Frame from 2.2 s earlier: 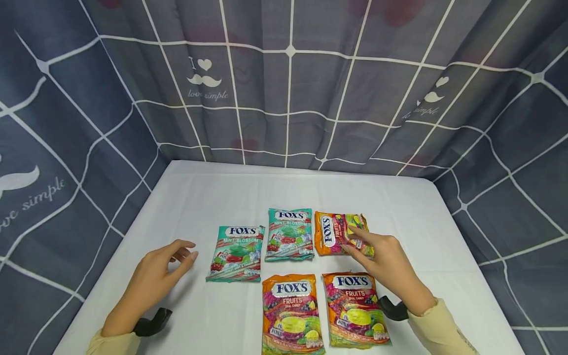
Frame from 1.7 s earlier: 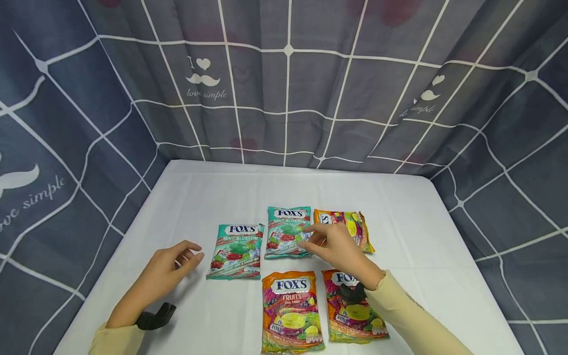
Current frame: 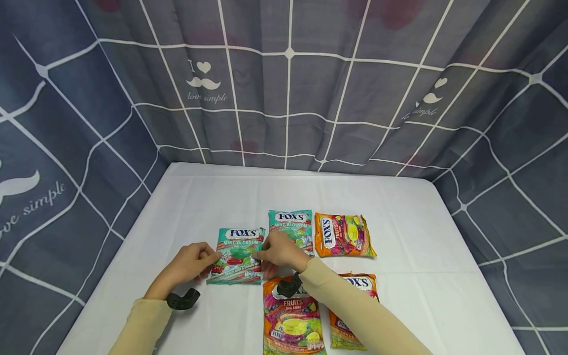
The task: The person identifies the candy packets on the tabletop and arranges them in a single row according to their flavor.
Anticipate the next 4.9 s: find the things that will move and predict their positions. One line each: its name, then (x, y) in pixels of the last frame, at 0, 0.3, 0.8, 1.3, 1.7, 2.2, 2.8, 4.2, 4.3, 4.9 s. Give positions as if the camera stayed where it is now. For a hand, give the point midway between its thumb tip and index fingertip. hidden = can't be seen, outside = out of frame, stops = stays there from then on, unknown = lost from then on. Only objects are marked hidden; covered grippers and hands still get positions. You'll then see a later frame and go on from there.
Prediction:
teal Fox's mint candy packet: (238, 256) (237, 256) (237, 257) (227, 244) (214, 225) (203, 206) (191, 197) (185, 203) (185, 204) (184, 209)
left hand: (214, 262) (215, 262) (216, 260) (205, 247) (191, 229) (178, 207) (167, 195) (160, 200) (160, 199) (179, 192)
right hand: (253, 263) (253, 264) (252, 262) (243, 248) (229, 227) (214, 210) (200, 201) (199, 206) (200, 206) (203, 210)

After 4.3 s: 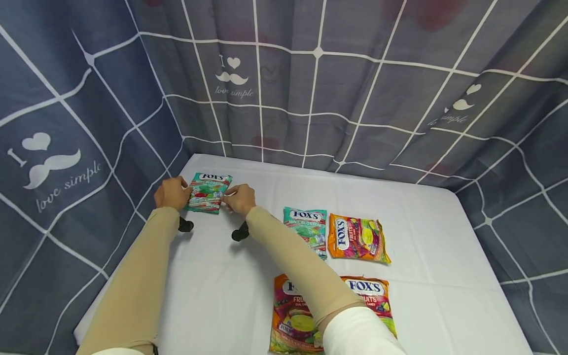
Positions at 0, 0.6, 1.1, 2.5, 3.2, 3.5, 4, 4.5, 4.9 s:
left hand: (183, 187) (200, 182) (224, 183) (280, 214) (284, 233) (286, 234) (288, 234) (286, 228) (280, 220)
right hand: (219, 197) (222, 201) (229, 209) (310, 220) (323, 237) (319, 239) (320, 237) (319, 231) (314, 225)

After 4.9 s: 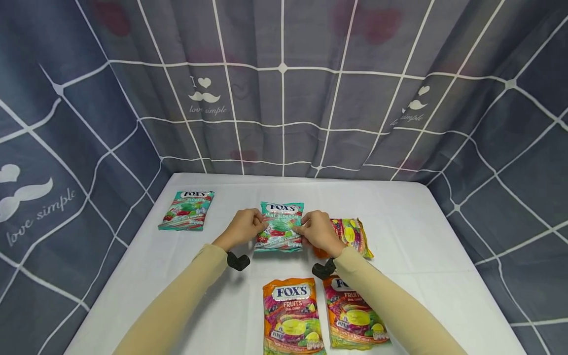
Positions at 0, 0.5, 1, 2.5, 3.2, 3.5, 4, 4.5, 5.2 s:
teal Fox's mint candy packet: (280, 227) (266, 219) (252, 211) (233, 210) stops
left hand: (262, 227) (247, 218) (233, 211) (213, 209) (213, 211) (212, 212) (215, 210) (245, 210) (284, 230)
right hand: (295, 229) (279, 220) (265, 212) (244, 210) (246, 212) (247, 212) (253, 209) (270, 214) (321, 220)

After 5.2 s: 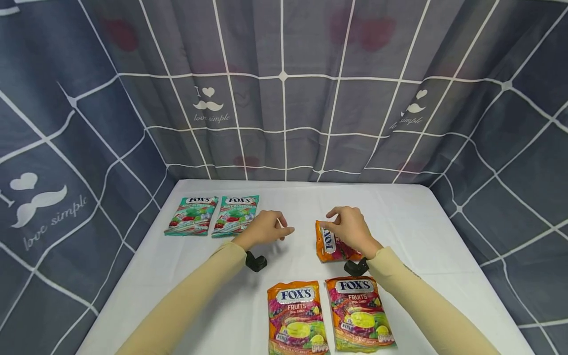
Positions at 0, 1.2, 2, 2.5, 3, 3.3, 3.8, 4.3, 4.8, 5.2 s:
orange Fox's fruits candy packet: (339, 243) (344, 241) (345, 241) (344, 241) (344, 241) (341, 239) (326, 227) (306, 220) (294, 213) (286, 214)
left hand: (287, 233) (317, 254) (325, 254) (324, 253) (323, 249) (320, 244) (304, 225) (286, 210) (274, 200) (270, 199)
right hand: (323, 223) (364, 242) (363, 242) (362, 241) (361, 241) (358, 240) (343, 232) (318, 229) (296, 229) (282, 230)

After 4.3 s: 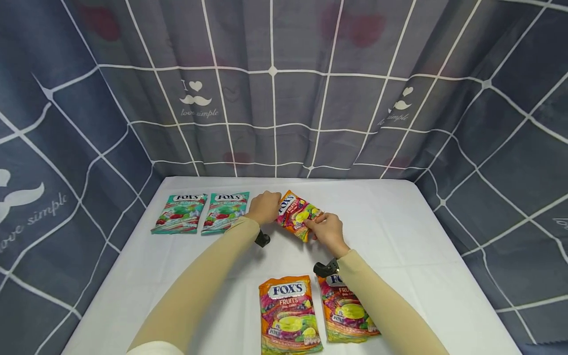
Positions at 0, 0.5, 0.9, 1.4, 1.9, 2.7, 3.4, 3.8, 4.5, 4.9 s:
orange Fox's fruits candy packet: (297, 216) (286, 209) (278, 209) (274, 210) (274, 209) (269, 208) stops
left hand: (277, 207) (264, 197) (261, 195) (262, 195) (263, 197) (267, 199) (260, 236) (257, 272) (255, 316) (261, 319)
right hand: (309, 225) (287, 225) (273, 226) (269, 226) (268, 227) (268, 230) (290, 247) (304, 265) (308, 304) (305, 308)

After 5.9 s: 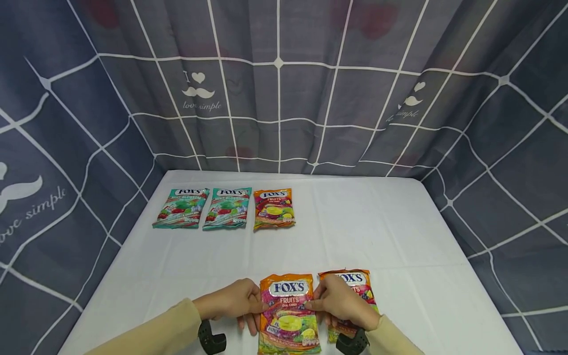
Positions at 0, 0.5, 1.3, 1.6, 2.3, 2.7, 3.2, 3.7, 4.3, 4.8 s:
orange Fox's fruits candy packet: (288, 315) (293, 303) (311, 247) (316, 230) (321, 208) stops
left hand: (264, 315) (268, 302) (288, 245) (295, 228) (301, 209) (301, 209) (300, 209) (301, 209) (303, 205) (305, 231)
right hand: (307, 309) (312, 298) (330, 244) (334, 230) (337, 206) (336, 204) (335, 203) (335, 202) (348, 204) (357, 228)

